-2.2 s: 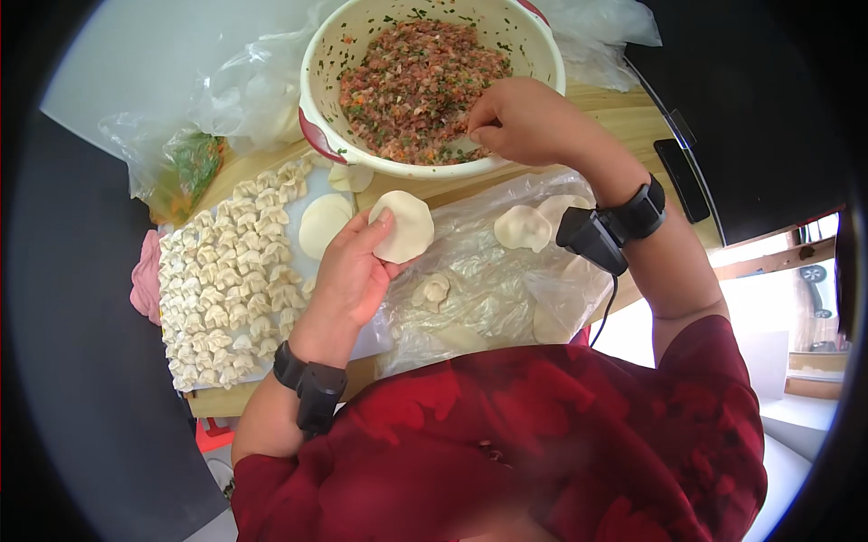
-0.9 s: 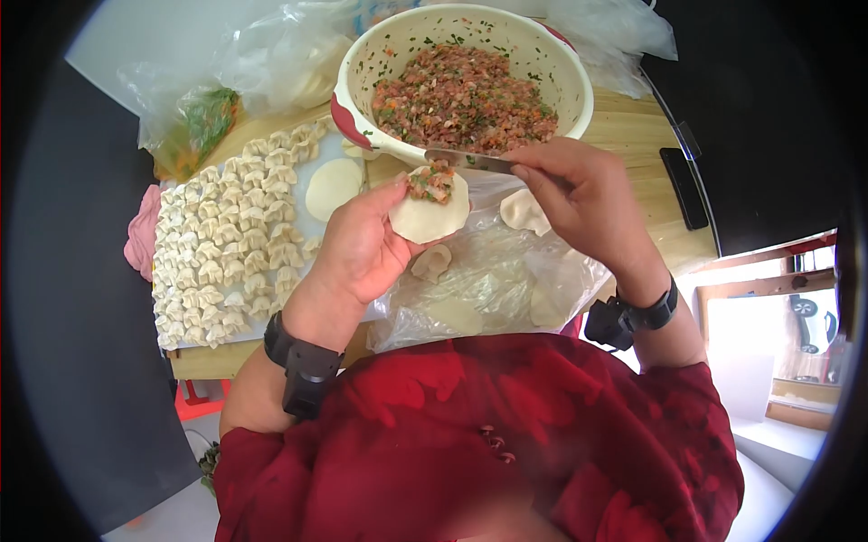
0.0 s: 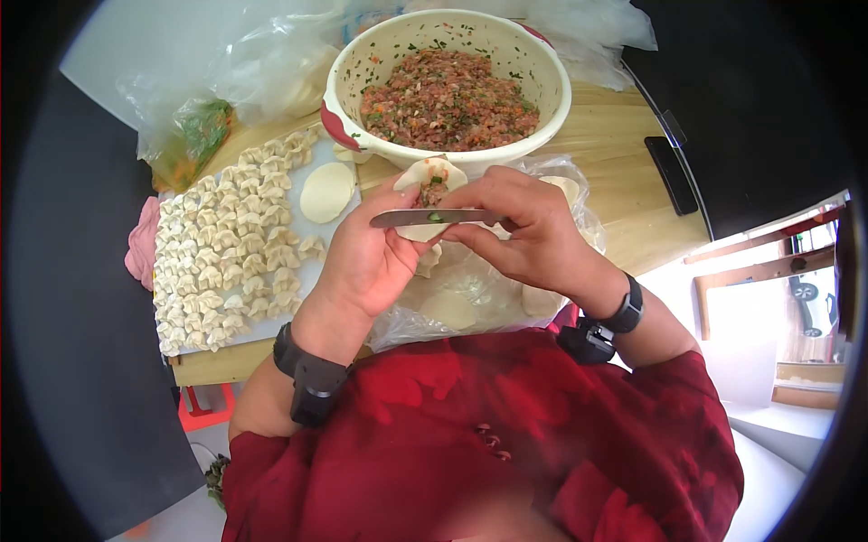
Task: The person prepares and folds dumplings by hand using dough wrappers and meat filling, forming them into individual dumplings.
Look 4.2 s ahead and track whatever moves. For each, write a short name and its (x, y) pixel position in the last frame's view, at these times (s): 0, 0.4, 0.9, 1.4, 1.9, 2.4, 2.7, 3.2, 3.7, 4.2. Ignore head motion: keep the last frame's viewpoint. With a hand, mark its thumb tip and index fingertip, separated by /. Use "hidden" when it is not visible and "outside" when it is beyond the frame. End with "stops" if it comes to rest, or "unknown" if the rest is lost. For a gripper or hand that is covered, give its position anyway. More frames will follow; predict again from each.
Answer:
metal filling spatula: (437, 217) (449, 141) (456, 154) (443, 159) (444, 183) (458, 181) (424, 241) (436, 229) (314, 175) (313, 178)
dumpling wrapper / dumpling: (430, 194) (436, 194) (431, 197) (424, 206) (300, 184) (299, 167) (329, 164) (328, 165) (245, 188) (242, 217)
stack of round dough wrappers: (327, 192) (327, 192) (327, 192) (327, 192) (327, 192) (327, 192) (327, 192) (327, 192) (327, 200) (337, 207)
left hand: (395, 181)/(425, 167) (410, 181)/(444, 171) (419, 196)/(429, 182) (419, 202)/(417, 192) (288, 181)/(286, 172) (286, 165)/(286, 161) (312, 160)/(312, 155) (317, 159)/(314, 157) (230, 187)/(229, 184) (225, 214)/(224, 211)
right hand: (468, 232)/(459, 199) (453, 181)/(474, 183) (450, 198)/(466, 188) (436, 199)/(444, 192) (442, 219)/(443, 214) (476, 215)/(475, 224) (448, 251)/(451, 265) (457, 246)/(456, 262) (335, 197)/(338, 179) (328, 207)/(338, 176)

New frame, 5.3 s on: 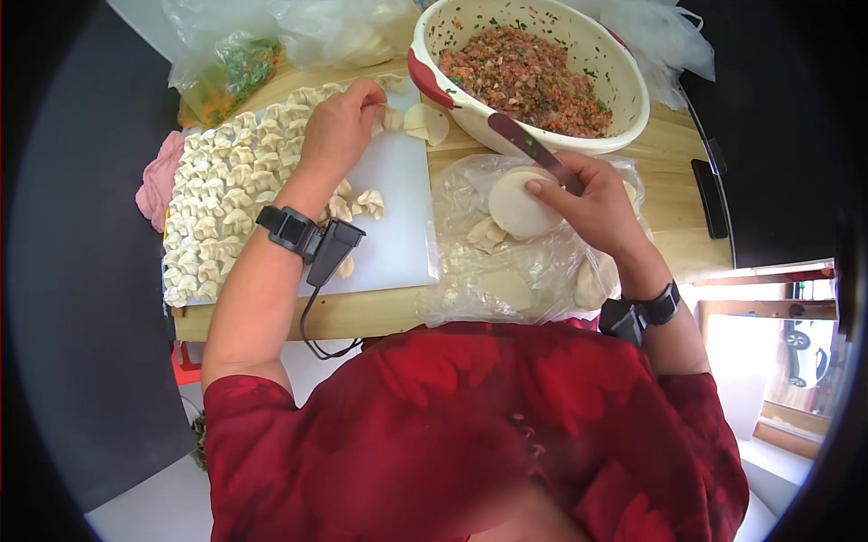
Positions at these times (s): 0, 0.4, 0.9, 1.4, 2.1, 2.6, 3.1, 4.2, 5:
metal filling spatula: (532, 148) (548, 184) (551, 189) (581, 185) (610, 188) (599, 195) (600, 196) (605, 194) (612, 207)
dumpling wrapper / dumpling: (388, 119) (389, 98) hidden hidden (360, 129) (360, 129) hidden hidden hidden
creased dough wrappers: (426, 125) (426, 125) (426, 125) (461, 130) (499, 194) (482, 196) stops
folded dumpling: (486, 233) (486, 233) (486, 233) (486, 233) (486, 233) (492, 247) (362, 135) (267, 275) hidden
left hand: (371, 106)/(374, 97) (383, 85)/(390, 76) (389, 86)/(401, 73) (429, 139)/(430, 130) (484, 200)/(486, 187) (481, 251)/(500, 234) (355, 126)/(369, 115) (266, 251)/(269, 234) (465, 290)/(485, 278)
right hand: (535, 189)/(535, 178) (547, 196)/(549, 175) (560, 202)/(560, 182) (590, 212)/(583, 207) (616, 220)/(603, 216) (608, 224)/(600, 223) (608, 223)/(600, 222) (611, 223)/(600, 221) (624, 243)/(608, 236)

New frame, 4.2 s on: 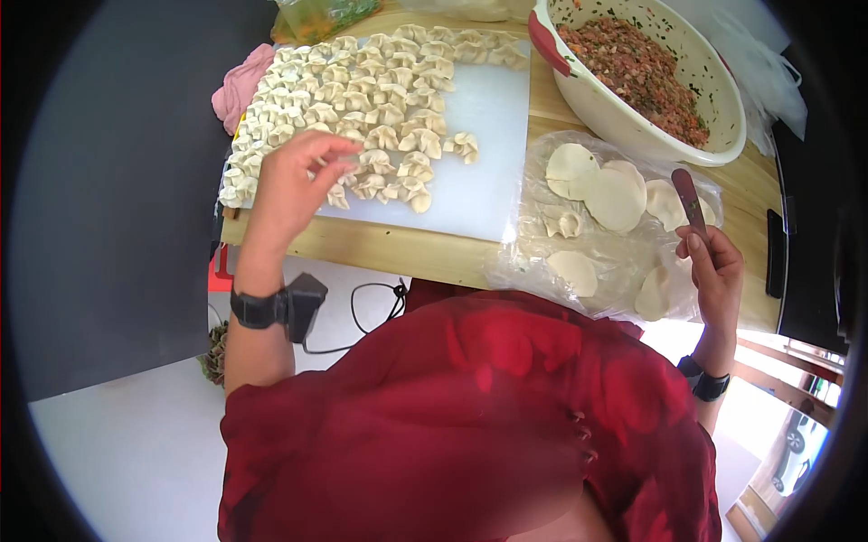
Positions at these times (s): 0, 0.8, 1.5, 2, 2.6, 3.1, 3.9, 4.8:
metal filling spatula: (692, 207) (699, 220) (685, 178) (676, 151) (657, 85) (625, 97) (679, 53) (689, 68)
dumpling wrapper / dumpling: (572, 272) (572, 272) (623, 200) (619, 193) (566, 164) (560, 150) (598, 52) (605, 60)
left hand: (345, 165)/(353, 149) (544, 255)/(567, 248) (645, 214)/(638, 201) (662, 192)/(660, 179) (599, 145)/(600, 147) (578, 108)/(593, 123) (589, 15)/(611, 29) (597, 25)/(613, 31)
right hand: (691, 237)/(680, 233) (701, 259)/(688, 247) (666, 232)/(658, 205) (671, 204)/(657, 191) (684, 101)/(678, 92) (645, 106)/(634, 100) (704, 78)/(691, 63) (714, 105)/(707, 81)

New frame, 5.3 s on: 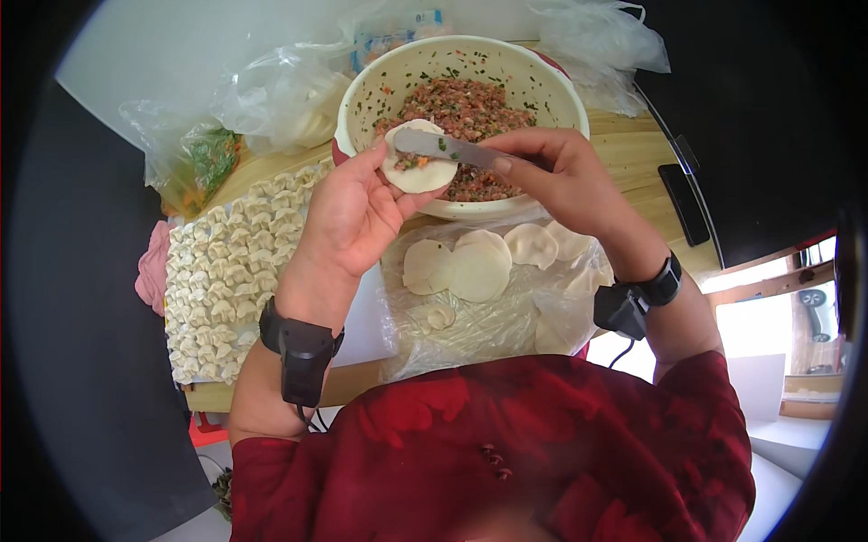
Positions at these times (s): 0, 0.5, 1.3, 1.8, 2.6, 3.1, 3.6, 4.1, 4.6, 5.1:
metal filling spatula: (453, 149) (467, 130) (476, 137) (450, 184) (449, 112) (425, 147) (422, 173) (453, 207) (464, 207) (472, 206)
dumpling wrapper / dumpling: (419, 157) (410, 156) (431, 159) (434, 159) (436, 168) (440, 179) (410, 219) (273, 369) stops
left hand: (378, 141)/(409, 133) (371, 141)/(397, 128) (389, 139)/(421, 126) (394, 140)/(427, 125) (430, 167)/(440, 150) (428, 185)/(427, 165) (388, 225)/(379, 214) (269, 373)/(266, 369) (268, 377)/(260, 369) (271, 376)/(259, 365)
right hand: (498, 168)/(483, 156) (511, 153)/(496, 133) (491, 183)/(489, 160) (487, 191)/(474, 169) (456, 168)/(469, 164) (455, 181)/(461, 175) (427, 218)/(413, 200) (459, 251)/(444, 241) (469, 246)/(456, 239) (479, 246)/(466, 239)

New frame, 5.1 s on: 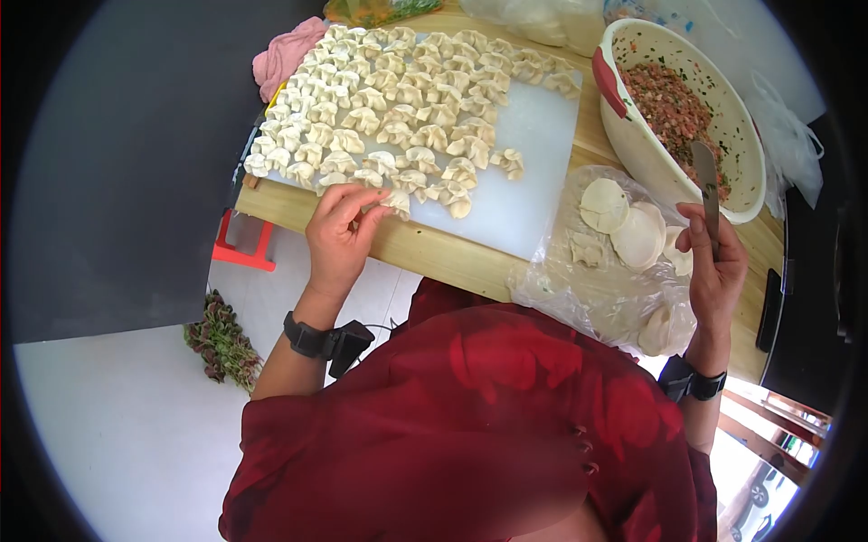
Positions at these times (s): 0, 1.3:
left hand: (387, 211)/(384, 192) (384, 155)/(386, 142)

